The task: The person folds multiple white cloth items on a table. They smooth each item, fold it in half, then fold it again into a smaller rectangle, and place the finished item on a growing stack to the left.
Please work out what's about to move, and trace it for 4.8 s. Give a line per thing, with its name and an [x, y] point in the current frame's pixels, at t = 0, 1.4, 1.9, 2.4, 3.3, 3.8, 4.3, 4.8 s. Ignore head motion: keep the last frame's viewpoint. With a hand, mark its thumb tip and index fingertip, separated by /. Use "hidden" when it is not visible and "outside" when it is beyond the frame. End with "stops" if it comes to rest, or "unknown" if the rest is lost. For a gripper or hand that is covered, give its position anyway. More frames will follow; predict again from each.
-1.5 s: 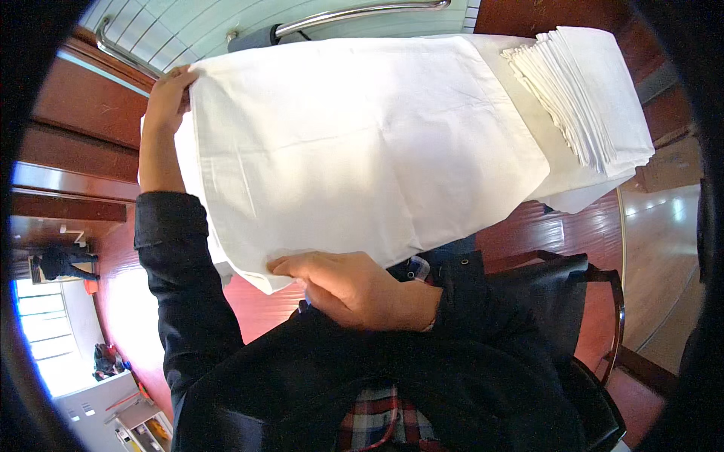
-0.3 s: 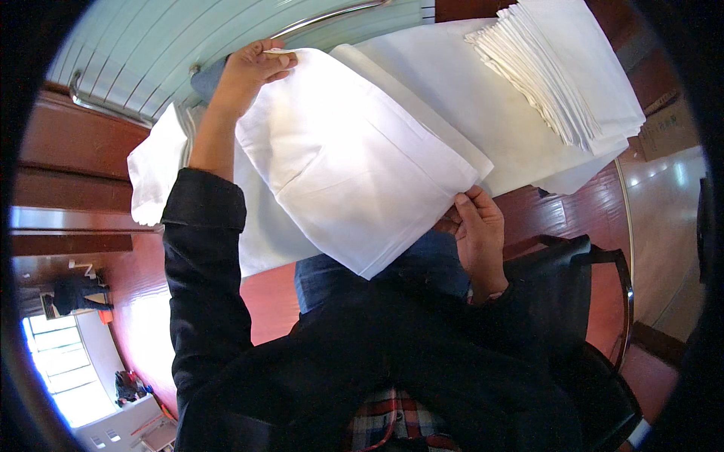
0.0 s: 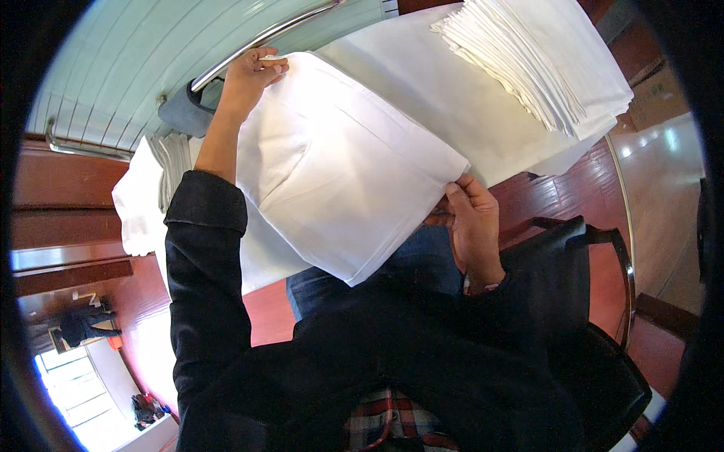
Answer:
white cloth pillowcase: [345, 167] [347, 169] [338, 164] [355, 152] [332, 152] [319, 190] [333, 177] [337, 188]
left hand: [280, 64]/[277, 52] [336, 142]/[324, 99] [294, 153]/[274, 120] [244, 133]/[228, 128] [236, 132]/[237, 116] [207, 190]/[215, 182] [288, 159]/[285, 133] [367, 133]/[379, 101]
right hand: [449, 185]/[437, 178] [492, 186]/[493, 173] [426, 206]/[443, 159] [431, 231]/[425, 233] [372, 246]/[375, 239] [411, 272]/[412, 273] [470, 142]/[478, 136] [459, 155]/[459, 145]

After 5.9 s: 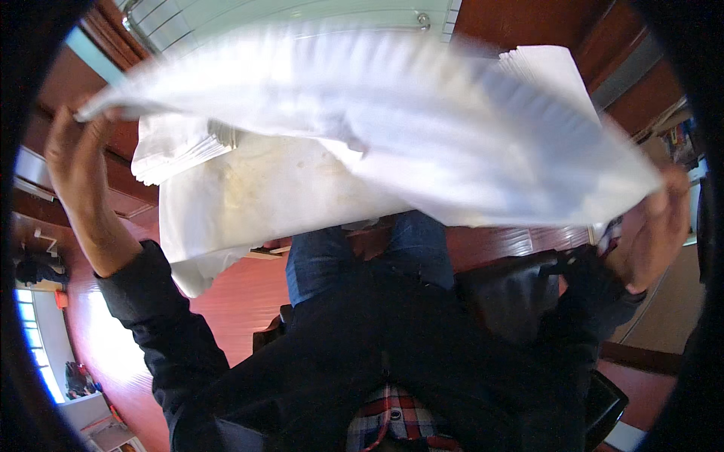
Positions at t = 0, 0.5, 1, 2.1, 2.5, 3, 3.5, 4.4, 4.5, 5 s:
white cloth pillowcase: [379, 113] [377, 69] [370, 87] [372, 119] [371, 119] [367, 121] [360, 152] [361, 168] [364, 168] [367, 169]

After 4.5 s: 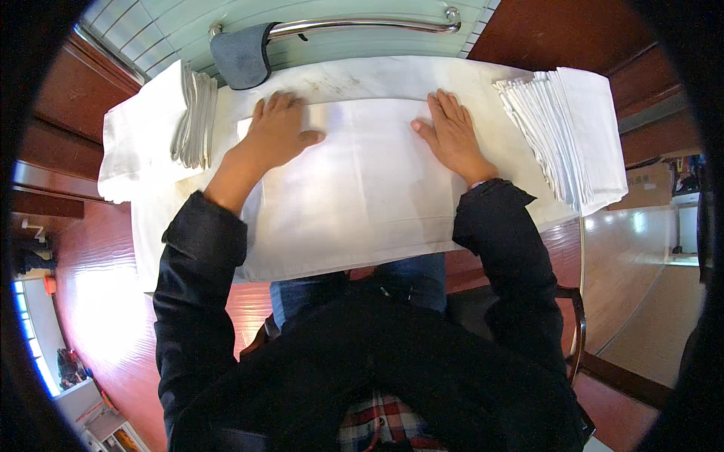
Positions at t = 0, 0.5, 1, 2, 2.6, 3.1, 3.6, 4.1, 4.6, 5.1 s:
white cloth pillowcase: [360, 186] [363, 187] [356, 184] [338, 190] [355, 187] [359, 175] [356, 182] [356, 179] [492, 201] [397, 175]
left hand: [320, 132]/[303, 100] [369, 109]/[343, 104] [293, 115]/[274, 115] [288, 118]/[279, 94] [335, 167]/[311, 119] [355, 266]/[369, 199] [378, 262]/[380, 223] [384, 256]/[377, 216] [395, 242]/[419, 215] [327, 138]/[341, 131]
right hand: [417, 124]/[434, 97] [435, 106]/[445, 102] [446, 105]/[451, 89] [330, 145]/[337, 105] [369, 138]/[387, 100] [419, 125]/[441, 96] [386, 271]/[382, 218] [400, 239]/[389, 214] [564, 210]/[564, 177] outside

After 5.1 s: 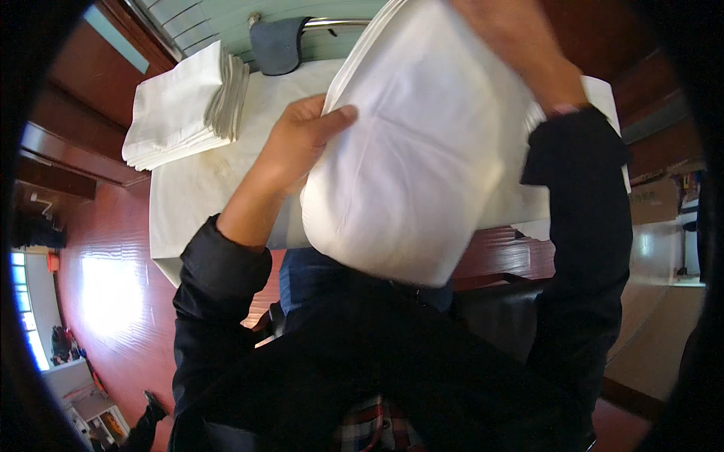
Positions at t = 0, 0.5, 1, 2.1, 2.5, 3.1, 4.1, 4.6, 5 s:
white cloth pillowcase: [413, 147] [369, 161] [368, 167] [363, 170] [372, 165] [366, 164] [371, 167] [370, 152] [373, 161]
left hand: [353, 113]/[364, 111] [307, 206]/[295, 165] [285, 205]/[286, 165] [343, 75]/[338, 75] [335, 75]/[325, 66] [323, 80]/[308, 84] [364, 130]/[363, 97] [349, 166]/[351, 128] [316, 210]/[324, 161]
right hand: outside [385, 152]/[387, 119] [362, 127]/[368, 94] [411, 99]/[418, 79] [411, 96]/[418, 79] [406, 98]/[414, 80] [379, 124]/[379, 96] [369, 219]/[366, 164] [417, 277]/[406, 230]

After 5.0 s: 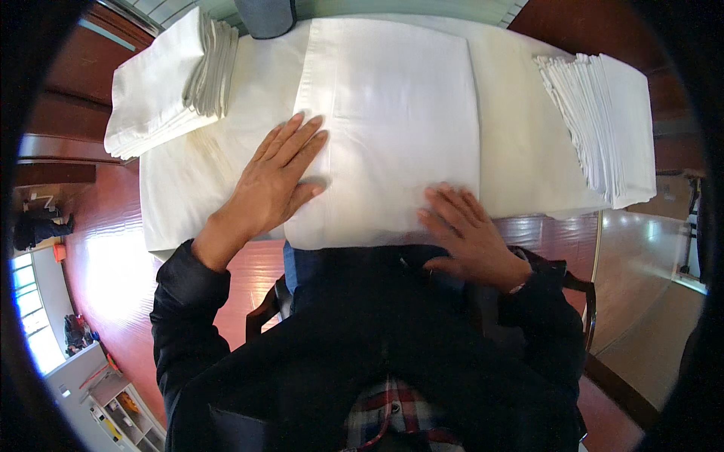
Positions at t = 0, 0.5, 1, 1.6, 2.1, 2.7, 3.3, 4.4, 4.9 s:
white cloth pillowcase: [387, 133] [385, 143] [388, 158] [403, 137] [398, 135] [402, 134] [402, 133] [400, 126] [395, 149]
left hand: [321, 191]/[328, 135] [286, 217]/[328, 199] [277, 244]/[306, 226] [325, 77]/[314, 93] [331, 70]/[314, 75] [400, 144]/[398, 81] [388, 164]/[388, 104] [373, 177]/[381, 140] [338, 206]/[350, 171]
right hand: [431, 262]/[422, 213] [460, 220]/[449, 200] [466, 250]/[454, 227] [501, 111]/[493, 107] [482, 96]/[481, 92] [425, 144]/[437, 96] [420, 174]/[430, 126] [403, 188]/[401, 147] [470, 197]/[465, 163]

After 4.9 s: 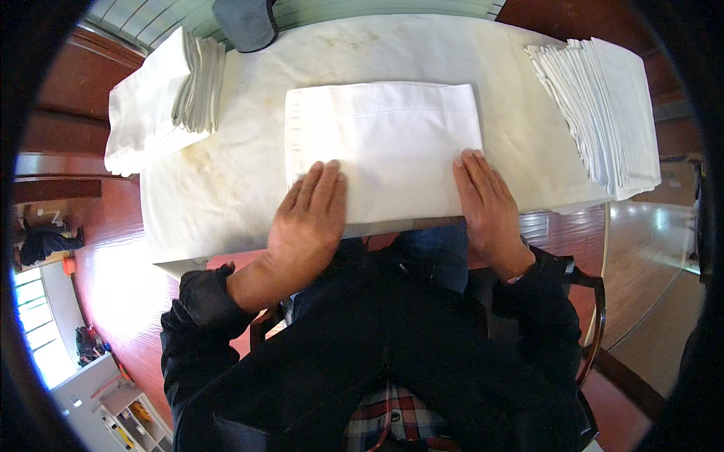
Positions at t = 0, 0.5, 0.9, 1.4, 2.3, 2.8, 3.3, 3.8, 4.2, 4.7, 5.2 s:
white cloth pillowcase: [385, 153] [388, 155] [389, 156] [384, 157] [401, 166] [426, 158] [388, 161] [375, 144] [371, 157] [362, 153] [383, 152]
left hand: [330, 213]/[340, 178] [358, 177]/[355, 115] unknown
right hand: [466, 197]/[459, 162] [451, 162]/[455, 113] [425, 127]/[439, 84] [426, 178]/[446, 122] [406, 246]/[424, 183] [410, 248]/[411, 199] [425, 253]/[430, 198] [369, 225]/[355, 163] [308, 146]/[296, 101] [354, 99]/[350, 62] [498, 126]/[486, 131]

